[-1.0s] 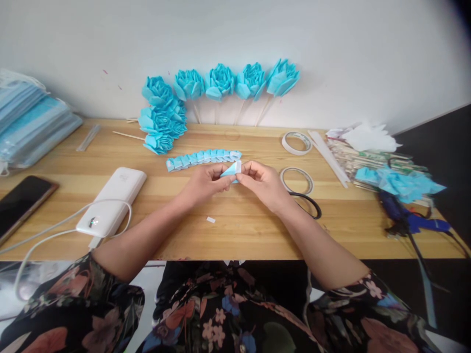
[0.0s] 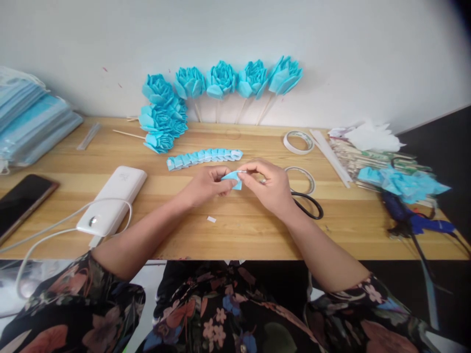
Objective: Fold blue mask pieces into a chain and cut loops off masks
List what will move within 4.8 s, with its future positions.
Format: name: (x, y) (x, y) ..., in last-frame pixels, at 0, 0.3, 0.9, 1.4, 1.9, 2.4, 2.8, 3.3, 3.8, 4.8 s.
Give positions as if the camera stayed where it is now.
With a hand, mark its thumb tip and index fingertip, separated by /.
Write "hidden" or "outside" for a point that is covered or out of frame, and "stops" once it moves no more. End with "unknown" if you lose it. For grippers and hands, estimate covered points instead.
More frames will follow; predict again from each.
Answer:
small white tape piece: hidden hidden hidden hidden hidden hidden (270, 192) (270, 192) (281, 180) (235, 174)
left hand: (237, 183)/(228, 189) (237, 180)/(227, 188) (237, 176)/(228, 186) (237, 176)/(227, 182) (236, 168)/(229, 181) (240, 176)/(229, 181) (232, 174)/(226, 180) (232, 173)/(224, 181) (235, 176)/(227, 184) (234, 176)/(228, 184)
right hand: (240, 174)/(237, 176) (242, 174)/(230, 176) (241, 174)/(228, 176) (240, 172)/(240, 180) (239, 176)/(243, 180) (238, 177)/(242, 180) (271, 155)/(261, 154) (276, 197)/(271, 194) (283, 181)/(283, 183) (247, 176)/(235, 174)

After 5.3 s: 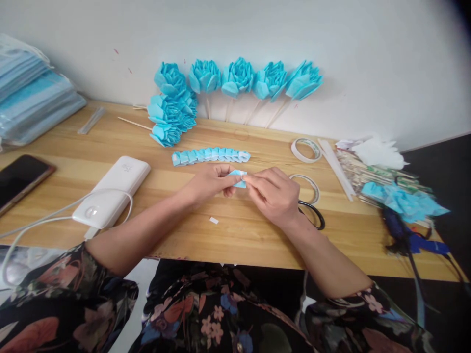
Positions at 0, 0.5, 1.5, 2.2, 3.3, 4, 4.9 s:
small folded blue mask piece: (238, 179) (237, 178) (247, 173) (247, 170) (246, 172) (239, 174) (237, 172)
black scissors: (308, 214) (308, 214) (308, 214) (308, 214) (308, 214) (308, 214) (298, 227)
right hand: (252, 182)/(240, 180) (251, 182)/(238, 180) (251, 176)/(252, 156) (256, 172)/(251, 158) (252, 177)/(250, 157) (282, 187)/(278, 189) (304, 235)/(293, 219)

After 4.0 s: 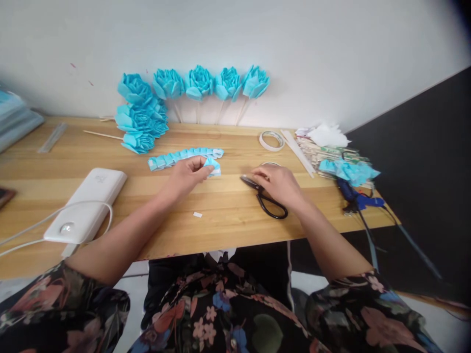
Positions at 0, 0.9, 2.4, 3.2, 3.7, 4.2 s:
small white tape piece: hidden hidden (247, 189) (222, 162) (220, 165) (217, 172)
right hand: (255, 174)/(252, 177) (278, 211)/(267, 200) (251, 190)/(249, 194) (225, 162)/(226, 163) (226, 163)/(224, 166) (224, 169)/(218, 172)

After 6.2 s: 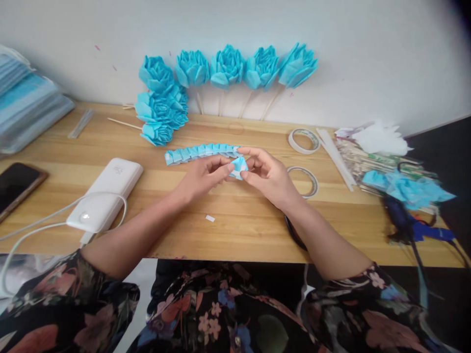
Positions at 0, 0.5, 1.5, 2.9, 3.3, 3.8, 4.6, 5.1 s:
small folded blue mask piece: (238, 168) (240, 172) (238, 166) (238, 165) (241, 166) (240, 169) (243, 176) (244, 176)
left hand: (237, 168)/(231, 176) (237, 176)/(229, 181) (239, 169)/(231, 177) (238, 173)/(224, 178) (238, 176)/(225, 180) stops
right hand: (239, 174)/(236, 154) (243, 167)/(239, 153) (241, 171)/(236, 154) (245, 164)/(239, 152) (240, 175)/(233, 156) (243, 169)/(237, 154) (240, 172)/(234, 161) (244, 165)/(237, 157)

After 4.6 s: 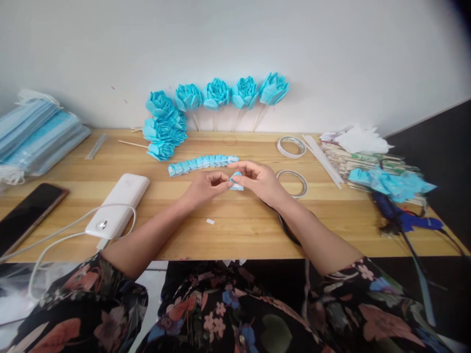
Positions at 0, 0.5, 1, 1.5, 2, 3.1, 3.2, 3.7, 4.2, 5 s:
small folded blue mask piece: (236, 181) (237, 181) (237, 182) (230, 168) (233, 169) (236, 181) (238, 179) (287, 185) (288, 207) (282, 200)
left hand: (233, 184)/(229, 189) (233, 184)/(228, 188) (233, 187)/(226, 190) (229, 174)/(220, 180) (230, 176)/(221, 183) (231, 182)/(227, 187) (229, 179)/(225, 185) (222, 170)/(222, 180) (223, 170)/(223, 181) (225, 174)/(224, 181)
right hand: (232, 178)/(227, 169) (236, 171)/(230, 165) (235, 173)/(231, 165) (240, 166)/(230, 167) (234, 175)/(241, 181) (233, 178)/(236, 181) (236, 173)/(239, 177) (292, 176)/(291, 182) (294, 202)/(291, 204) (289, 196)/(284, 199)

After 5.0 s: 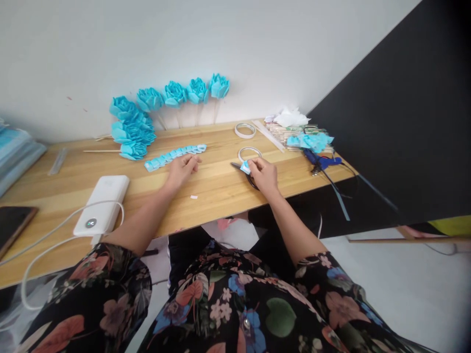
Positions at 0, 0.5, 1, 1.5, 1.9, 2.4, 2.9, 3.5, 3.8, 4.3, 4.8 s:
small folded blue mask piece: (246, 168) (246, 167) (244, 163) (220, 153) (215, 151) (210, 147) (210, 153) (211, 154) (210, 155) stops
left hand: (198, 156)/(199, 165) (200, 158)/(200, 166) (200, 155)/(201, 168) (222, 155)/(216, 162) (216, 153)/(211, 160) (212, 149)/(207, 158) (212, 149)/(208, 156) (214, 149)/(211, 157) (213, 149)/(208, 158) (212, 148)/(209, 158) (214, 152)/(209, 158)
right hand: (249, 162)/(248, 167) (250, 161)/(247, 167) (248, 155)/(248, 164) (222, 141)/(223, 153) (212, 144)/(215, 150) (215, 150)/(218, 155) (216, 156)/(219, 159) stops

